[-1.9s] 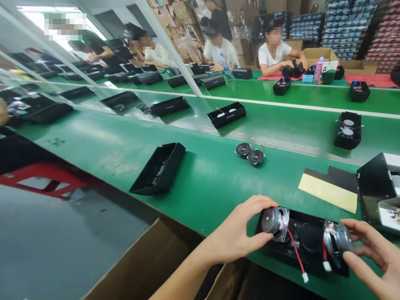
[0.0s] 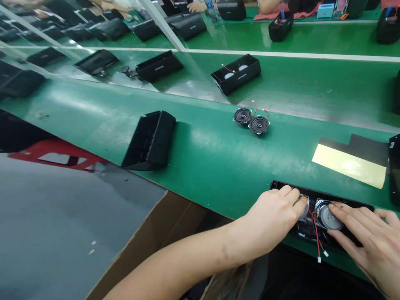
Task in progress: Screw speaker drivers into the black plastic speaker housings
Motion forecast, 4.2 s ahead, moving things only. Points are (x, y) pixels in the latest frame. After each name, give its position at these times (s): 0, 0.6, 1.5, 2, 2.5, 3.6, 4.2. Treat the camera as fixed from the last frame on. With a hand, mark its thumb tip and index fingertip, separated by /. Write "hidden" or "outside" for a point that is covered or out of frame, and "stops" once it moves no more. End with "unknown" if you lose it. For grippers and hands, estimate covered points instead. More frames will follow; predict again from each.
black plastic speaker housing: (319, 218) (317, 213) (334, 206) (353, 219) stops
round speaker driver with red wire: (329, 215) (330, 212) (349, 211) (368, 221) stops
left hand: (292, 214)/(301, 204) (278, 210)/(299, 203) (318, 227)/(353, 218) (349, 248)/(372, 222) (344, 242)/(366, 223) (344, 245)/(371, 225) (343, 243)/(373, 225)

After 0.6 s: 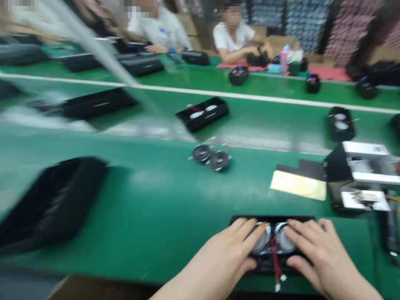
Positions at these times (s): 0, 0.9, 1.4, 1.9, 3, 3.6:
black plastic speaker housing: (273, 243) (293, 230) (310, 238) stops
round speaker driver with red wire: (285, 238) (307, 230) (322, 236) stops
black electric screwdriver with yellow cord: (391, 232) outside outside outside outside (396, 185)
left hand: (240, 252)/(262, 237) (283, 258)/(311, 237) (312, 271)/(325, 236) (307, 266)/(321, 238) (308, 269)/(325, 239) (307, 267)/(326, 238)

